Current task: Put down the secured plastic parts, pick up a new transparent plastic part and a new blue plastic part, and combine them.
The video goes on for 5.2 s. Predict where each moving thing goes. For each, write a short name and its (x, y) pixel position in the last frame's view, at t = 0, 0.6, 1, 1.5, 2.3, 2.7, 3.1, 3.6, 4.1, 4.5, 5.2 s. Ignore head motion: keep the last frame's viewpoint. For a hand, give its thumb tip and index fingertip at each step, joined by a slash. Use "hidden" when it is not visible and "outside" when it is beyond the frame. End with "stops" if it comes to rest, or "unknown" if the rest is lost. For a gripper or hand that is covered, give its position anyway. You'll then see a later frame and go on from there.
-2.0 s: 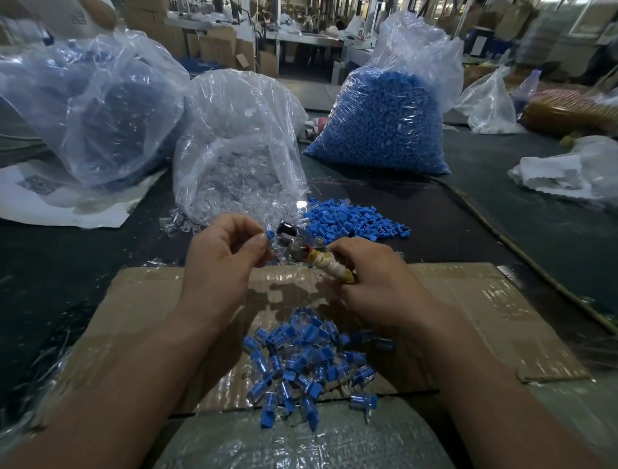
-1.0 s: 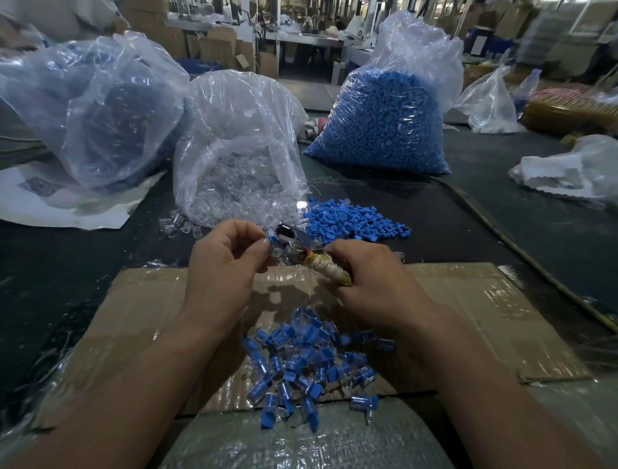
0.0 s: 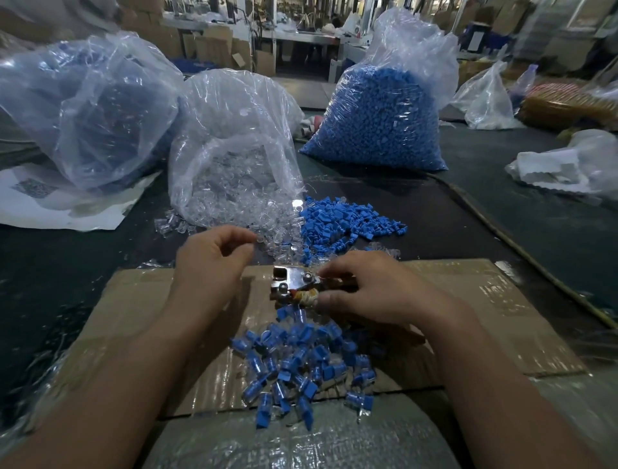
small transparent plastic part: hidden hidden hidden hidden hidden (256, 245) (277, 252) (291, 253) (290, 260) (294, 257) (296, 257)
small blue plastic part: hidden hidden hidden hidden hidden (342, 244) (318, 245) (297, 254) (297, 260) stops
left hand: (250, 242)/(261, 235) (252, 249)/(254, 232) (246, 252)/(253, 241) (254, 254)/(260, 230) (257, 244)/(256, 220) (253, 244)/(262, 211) (281, 256)/(273, 258) (288, 260)/(292, 250) (295, 271)/(304, 259) stops
right hand: (310, 295)/(311, 272) (332, 255)/(334, 256) (336, 252)/(339, 254) (361, 236)/(361, 242) (337, 252)/(331, 245) (344, 242)/(337, 227) (315, 248)/(313, 236) (290, 261)/(292, 243) (290, 266)/(289, 240) (286, 275)/(285, 249) (298, 266)/(292, 245)

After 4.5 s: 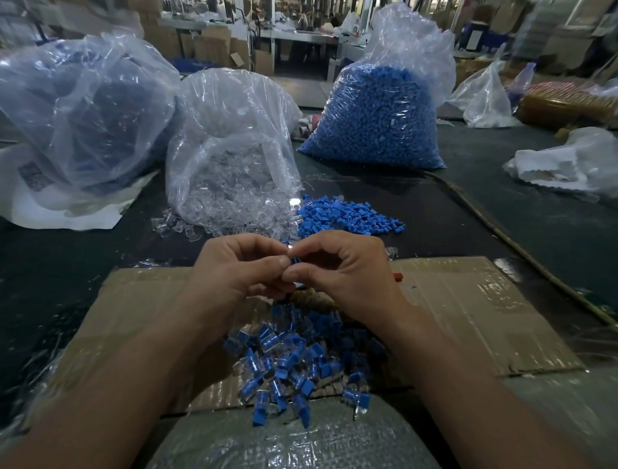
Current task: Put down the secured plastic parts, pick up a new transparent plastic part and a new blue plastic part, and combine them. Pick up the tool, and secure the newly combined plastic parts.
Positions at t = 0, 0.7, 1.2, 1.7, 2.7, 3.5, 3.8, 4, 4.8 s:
metal pliers with yellow-wrapped handle: (319, 300) (319, 300) (319, 300) (320, 294) (329, 242) (318, 255) (317, 256) (316, 256) (323, 271)
small transparent plastic part: (290, 254) (291, 255) (274, 253) (275, 251) (262, 240) (271, 243) (270, 243) (269, 243) (287, 266)
small blue plastic part: (295, 260) (296, 259) (276, 248) (277, 246) (263, 235) (268, 239) (267, 239) (266, 239) (293, 271)
left hand: (290, 266)/(297, 261) (291, 267)/(296, 259) (273, 256)/(273, 251) (271, 252)/(272, 246) (259, 239)/(261, 236) (265, 242)/(270, 240) (264, 243)/(269, 241) (261, 240)/(267, 240) (280, 271)/(289, 270)
right hand: (282, 273)/(281, 247) (294, 264)/(288, 243) (319, 260)/(320, 243) (339, 320)/(326, 274) (333, 257)/(339, 247) (315, 270)/(325, 258) (318, 273)/(326, 265) (319, 272)/(332, 269) (316, 288)/(321, 267)

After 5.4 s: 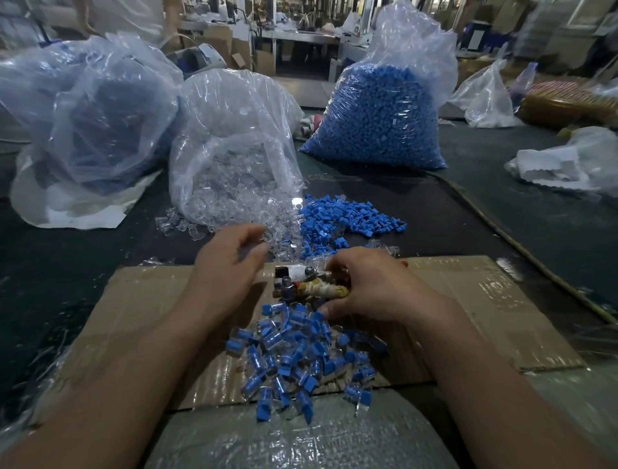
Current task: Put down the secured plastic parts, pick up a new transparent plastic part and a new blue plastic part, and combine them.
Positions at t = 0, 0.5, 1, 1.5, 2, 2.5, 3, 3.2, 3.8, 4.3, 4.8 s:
small transparent plastic part: hidden hidden hidden hidden hidden (275, 247) (272, 243) (273, 242) (275, 243) (282, 243) (293, 253)
small blue plastic part: hidden hidden hidden hidden hidden hidden hidden hidden (371, 230) (334, 227) (301, 252)
left hand: (264, 240)/(268, 220) (282, 241)/(285, 232) (257, 260)/(282, 232) (265, 255)/(275, 232) (257, 244)/(258, 212) (277, 248)/(278, 242) (273, 246)/(280, 227) (273, 248)/(279, 229) (272, 247)/(277, 239) (278, 246)/(281, 242) (295, 260)/(298, 249)
right hand: (309, 311)/(317, 271) (295, 301)/(310, 265) (301, 291)/(311, 265) (302, 291)/(311, 266) (307, 272)/(315, 267) (371, 230)/(369, 231) (359, 255)/(351, 239) (358, 258)/(349, 238) (366, 236)/(362, 222) (325, 239)/(328, 212) (291, 263)/(288, 239)

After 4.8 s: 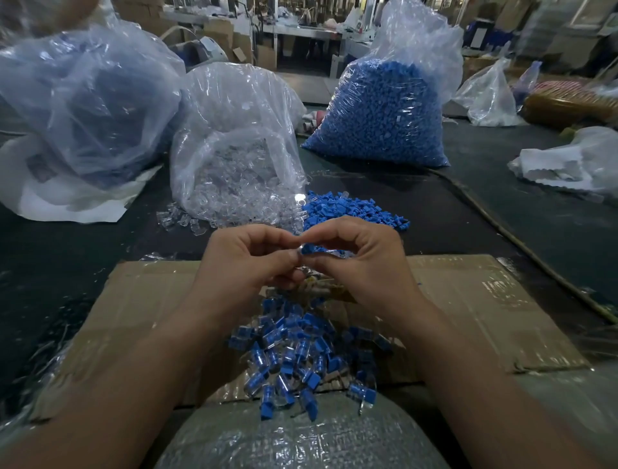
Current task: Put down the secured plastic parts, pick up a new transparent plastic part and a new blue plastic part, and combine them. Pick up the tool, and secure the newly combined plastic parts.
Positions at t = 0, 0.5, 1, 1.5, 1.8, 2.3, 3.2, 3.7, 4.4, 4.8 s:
metal pliers with yellow-wrapped handle: (326, 285) (326, 285) (326, 285) (326, 285) (326, 285) (326, 285) (333, 249) (326, 235) (321, 244) (320, 242)
small transparent plastic part: (297, 250) (295, 250) (297, 252) (299, 255) (301, 255) (282, 244) (262, 229) stops
small blue plastic part: (306, 249) (300, 252) (302, 257) (305, 256) (306, 258) (284, 238) (260, 223) stops
left hand: (299, 257)/(302, 245) (297, 256)/(298, 249) (301, 263)/(305, 258) (299, 267)/(306, 256) (303, 265)/(307, 259) (280, 248)/(280, 241) (259, 228)/(259, 224) (258, 225)/(259, 219) (263, 230)/(267, 224) (260, 225)/(263, 223)
right hand: (295, 260)/(293, 235) (299, 262)/(288, 239) (300, 261)/(293, 250) (304, 261)/(295, 240) (305, 262)/(295, 244) (334, 287)/(330, 237) (356, 260)/(352, 239) (329, 253)/(334, 225) (326, 263)/(331, 248) (324, 261)/(327, 244)

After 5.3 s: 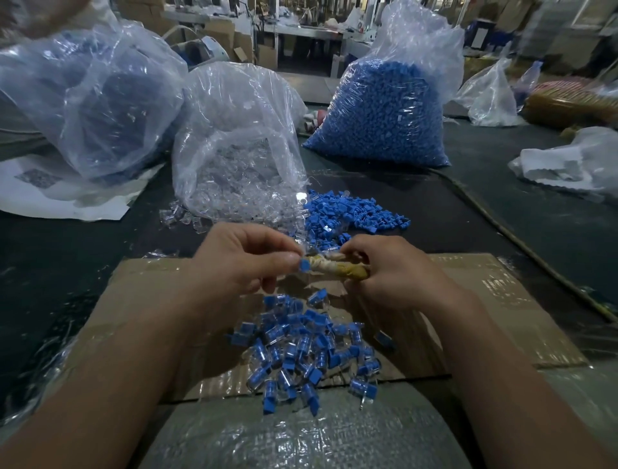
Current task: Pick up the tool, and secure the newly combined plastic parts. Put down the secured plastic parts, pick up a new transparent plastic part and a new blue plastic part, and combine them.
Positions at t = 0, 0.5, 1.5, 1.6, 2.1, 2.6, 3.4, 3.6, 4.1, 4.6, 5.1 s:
metal pliers with yellow-wrapped handle: (334, 265) (334, 280) stops
left hand: (296, 268)/(303, 263) (265, 233)/(274, 231) (262, 253)/(280, 220) (259, 256)/(285, 226) (256, 252)/(273, 241) (272, 246)/(271, 241) (275, 242)/(273, 239) (277, 244)/(275, 241) stops
right hand: (341, 278)/(331, 252) (331, 315)/(325, 259) (333, 274)/(330, 253) (333, 271)/(331, 252) (337, 260)/(336, 250) (338, 235)/(333, 225) (319, 246)/(308, 237) (319, 247)/(313, 245) (319, 248)/(321, 255) (343, 230)/(337, 230) (333, 247)/(331, 255)

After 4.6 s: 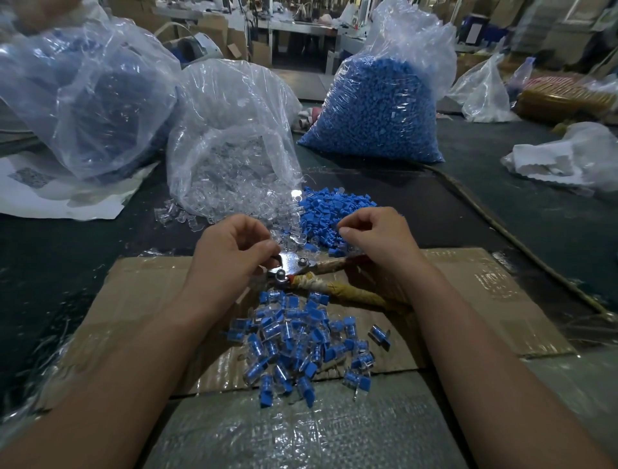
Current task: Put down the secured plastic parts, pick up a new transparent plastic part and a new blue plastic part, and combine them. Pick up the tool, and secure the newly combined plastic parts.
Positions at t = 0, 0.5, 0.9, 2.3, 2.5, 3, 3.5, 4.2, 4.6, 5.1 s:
small transparent plastic part: (275, 241) (276, 241) (277, 241) (287, 245) (286, 242) (287, 241) (286, 243) (284, 244) (279, 241) (274, 237)
small blue plastic part: hidden hidden hidden (292, 247) (292, 241) (291, 240) (291, 243) (286, 239) (280, 235) (275, 231)
left hand: (274, 241)/(273, 239) (275, 243)/(273, 240) (274, 242)/(273, 239) (287, 252)/(292, 248) (288, 249)/(288, 243) (287, 253)/(285, 241) (287, 253)/(285, 242) (280, 247)/(281, 241) (274, 242)/(274, 236) (270, 238)/(269, 230)
right hand: (338, 226)/(332, 226) (328, 243)/(326, 251) (329, 245)/(331, 248) (291, 253)/(288, 240) (282, 252)/(287, 236) (294, 242)/(289, 224) (296, 243)/(287, 227) (311, 244)/(310, 219) (336, 303)/(321, 250) (328, 269)/(321, 257)

